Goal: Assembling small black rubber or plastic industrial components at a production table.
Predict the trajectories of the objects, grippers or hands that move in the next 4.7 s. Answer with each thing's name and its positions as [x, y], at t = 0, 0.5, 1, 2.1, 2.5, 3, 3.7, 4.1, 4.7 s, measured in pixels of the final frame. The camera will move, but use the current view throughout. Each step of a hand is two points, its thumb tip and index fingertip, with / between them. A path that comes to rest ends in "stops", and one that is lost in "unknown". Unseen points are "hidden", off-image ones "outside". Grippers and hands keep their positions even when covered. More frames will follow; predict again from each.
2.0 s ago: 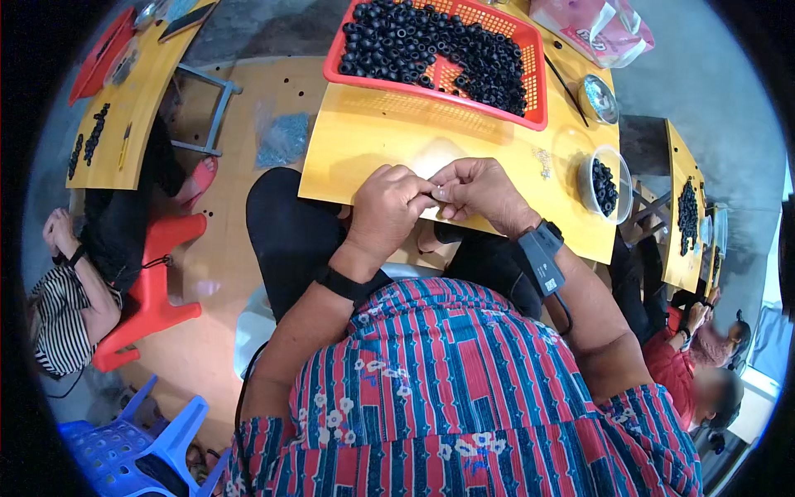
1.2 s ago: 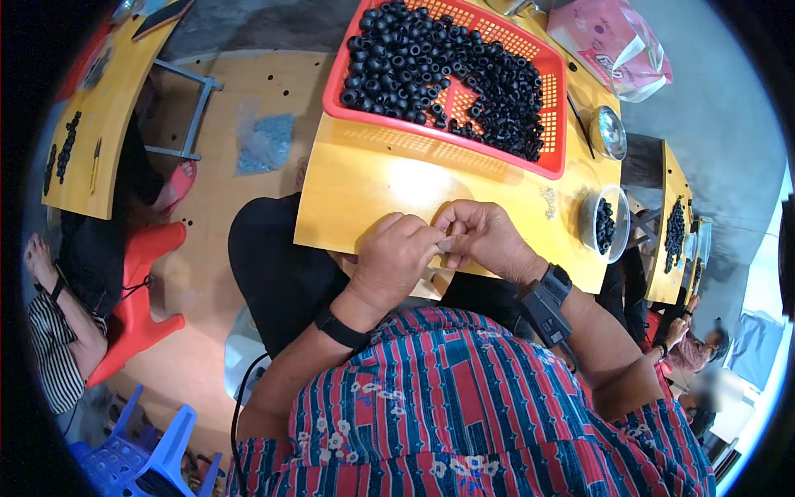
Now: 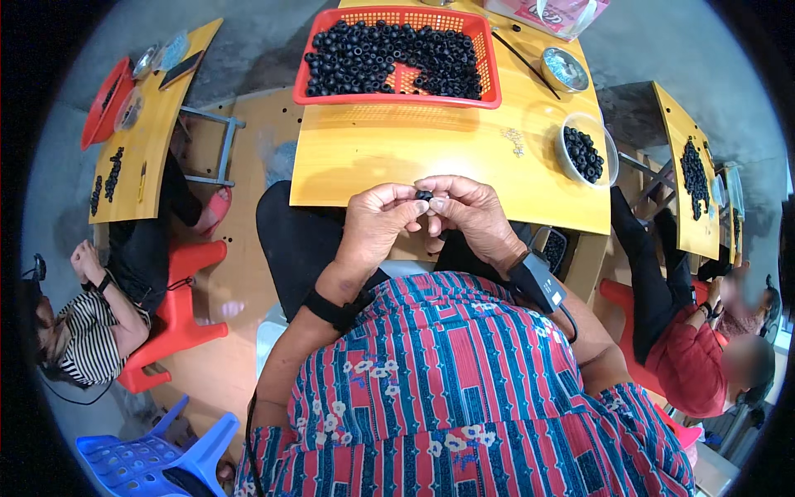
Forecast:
black round plastic component: [424, 195] [431, 189] [570, 142] hidden hidden hidden hidden hidden hidden
black round plastic shell: hidden hidden hidden hidden [427, 89] [432, 112] [418, 202] [400, 191] [394, 191]
left hand: [420, 204]/[421, 195] [423, 199]/[427, 193] [401, 195]/[407, 188] [401, 195]/[408, 187] [403, 196]/[409, 186] [402, 196]/[407, 186] [411, 209]/[417, 196] [397, 195]/[402, 186] [393, 197]/[394, 188]
right hand: [433, 201]/[419, 187] [439, 195]/[425, 184] [572, 150]/[572, 136] [436, 87]/[427, 81] [435, 94]/[426, 84] [437, 118]/[430, 111] [426, 192]/[422, 212] [449, 193]/[448, 200] [501, 160]/[507, 137]

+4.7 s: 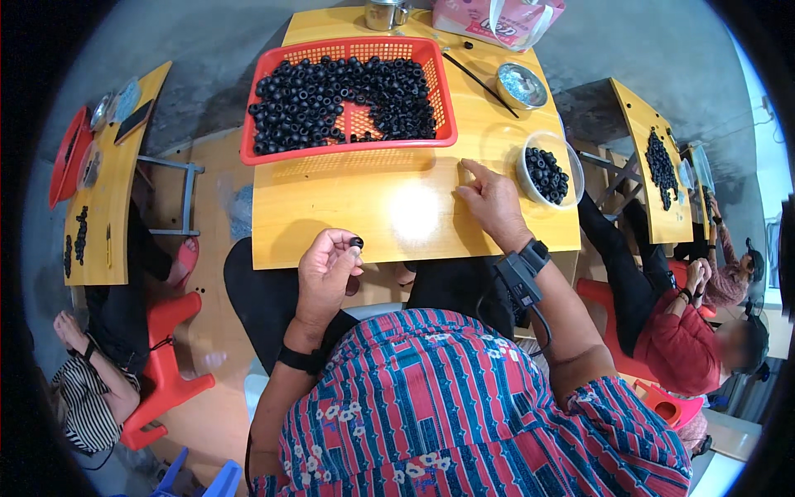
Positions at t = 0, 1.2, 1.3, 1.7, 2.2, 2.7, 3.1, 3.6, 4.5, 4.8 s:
black round plastic shell: [355, 242] [362, 241] [363, 241] [370, 247] [373, 252] [374, 253] [370, 252] [365, 246] [369, 250] [369, 251]
tiny metal ring: hidden hidden hidden [395, 217] [374, 245] hidden hidden hidden hidden hidden
left hand: [355, 249]/[355, 239] [360, 248]/[362, 239] [360, 248]/[364, 239] [369, 254]/[372, 244] [372, 261]/[372, 250] [375, 260]/[374, 252] [369, 261]/[373, 248] [365, 257]/[365, 245] stops
right hand: [462, 192]/[466, 166] [432, 207]/[431, 201] [431, 212]/[428, 202] [409, 226]/[405, 213] [379, 246]/[373, 238] [373, 240]/[371, 242] [371, 246]/[362, 235] [411, 153]/[406, 151] [389, 137]/[377, 126] [377, 139]/[366, 134]

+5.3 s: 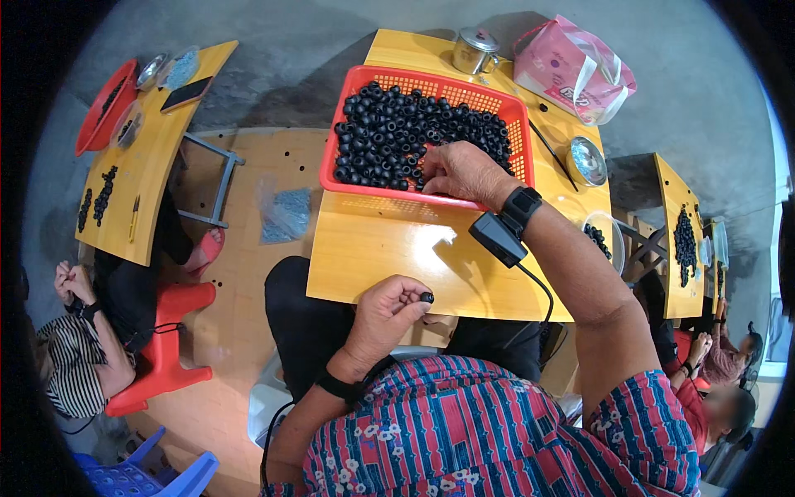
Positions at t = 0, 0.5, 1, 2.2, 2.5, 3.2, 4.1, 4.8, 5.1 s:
black round plastic shell: [426, 297] [427, 297] [424, 290] [445, 348] [448, 354] [445, 361] hidden [439, 351] [438, 352]
black plastic ring insert: hidden hidden hidden [460, 347] [479, 348] [459, 349] [454, 346] [450, 348] [447, 348]
left hand: [423, 307]/[425, 295] [423, 307]/[425, 296] [422, 302]/[424, 290] [443, 355]/[446, 341] [445, 363]/[447, 347] [446, 371]/[447, 354] unknown
right hand: [431, 191]/[431, 178] [428, 184]/[429, 177] [458, 171]/[458, 165] [462, 347]/[448, 343] [484, 352]/[476, 339] [466, 351]/[456, 339] [460, 346]/[452, 337] [455, 351]/[448, 341] [450, 350]/[447, 341]

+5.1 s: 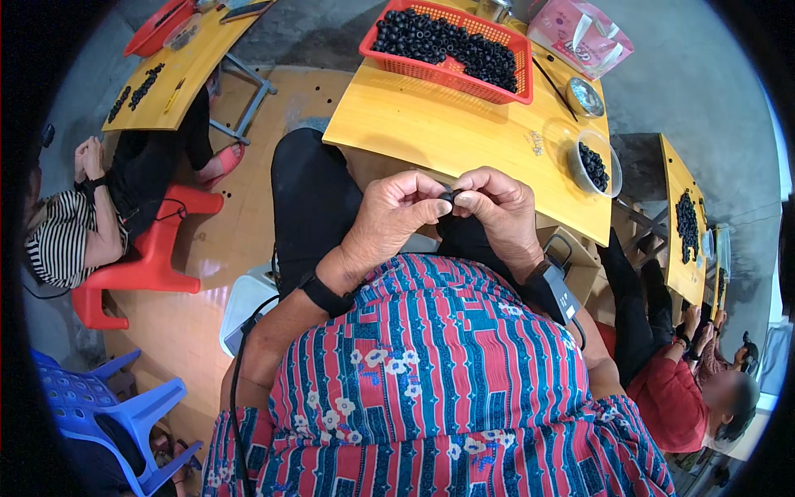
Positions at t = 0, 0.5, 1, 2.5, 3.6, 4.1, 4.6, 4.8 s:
left hand: [447, 206]/[444, 199] [448, 204]/[447, 199] [442, 199]/[443, 195] [438, 201]/[436, 192] [438, 202]/[440, 196] [434, 197]/[437, 191] [432, 196]/[435, 188] [431, 195]/[434, 185]

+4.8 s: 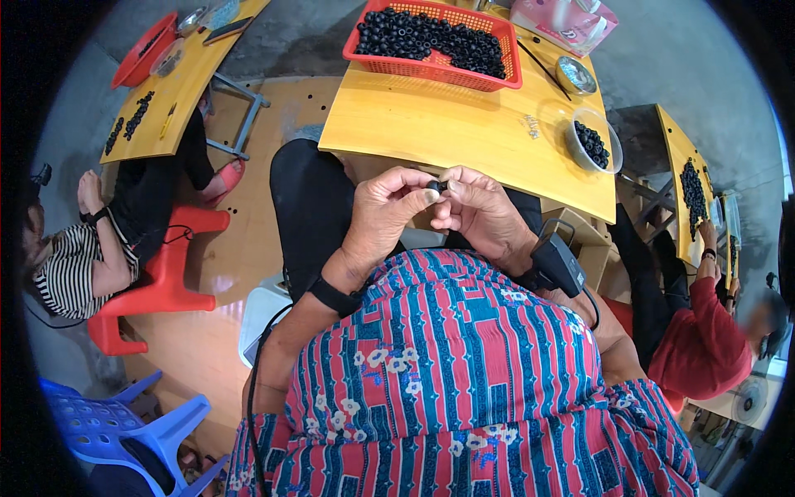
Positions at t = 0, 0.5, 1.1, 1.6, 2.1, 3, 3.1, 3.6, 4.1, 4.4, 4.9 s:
black round plastic shell: [434, 186] [436, 185] [437, 186] [440, 189] [443, 197] [596, 135] [604, 136] hidden hidden hidden hidden
left hand: [431, 192]/[433, 182] [434, 194]/[433, 182] [429, 192]/[434, 179] [436, 197]/[440, 174] [447, 201]/[451, 177] [424, 198]/[431, 176] [422, 194]/[430, 174] [432, 183]/[442, 165] [425, 171]/[435, 154] [429, 178]/[437, 164] [430, 178]/[439, 162]
right hand: [454, 181]/[442, 186] [455, 178]/[438, 197] [458, 176]/[438, 189] [455, 184]/[438, 195] [447, 202]/[435, 198] [586, 139]/[592, 136] [599, 140]/[609, 134] [542, 103]/[541, 95] [456, 66]/[449, 58] [441, 69]/[431, 61] [435, 76]/[430, 70]

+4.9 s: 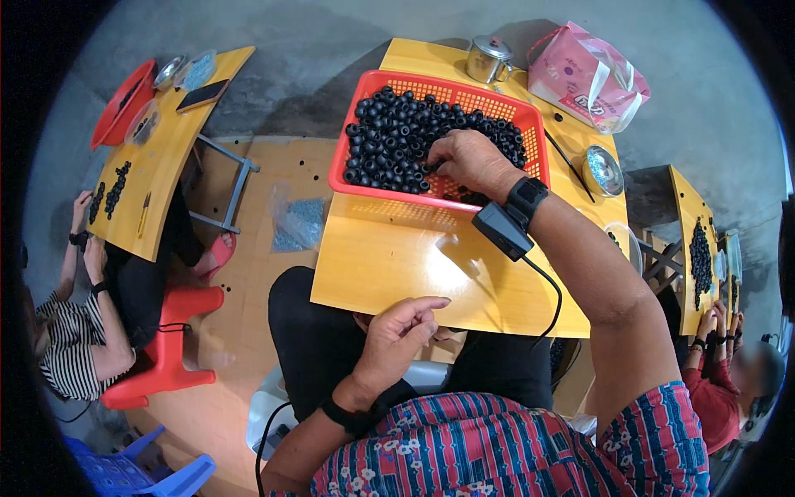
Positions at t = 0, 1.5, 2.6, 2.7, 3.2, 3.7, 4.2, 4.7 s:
black round plastic shell: [431, 166] [460, 340] [449, 341] [448, 341] [450, 343] [453, 352] stops
tiny metal ring: hidden hidden hidden hidden hidden [475, 301] [465, 348] hidden
left hand: [433, 325]/[443, 303] [450, 345]/[456, 334] [446, 344]/[450, 343] [446, 343]/[448, 344] [445, 345]/[449, 342] [452, 360]/[454, 346] [458, 361]/[458, 351] [452, 350]/[454, 340]
right hand: [440, 169]/[435, 160] [469, 351]/[461, 339] [544, 246]/[542, 239] [542, 245]/[540, 241] [533, 255]/[534, 250] [490, 310]/[481, 303] [470, 350]/[462, 344] [462, 357]/[455, 344]

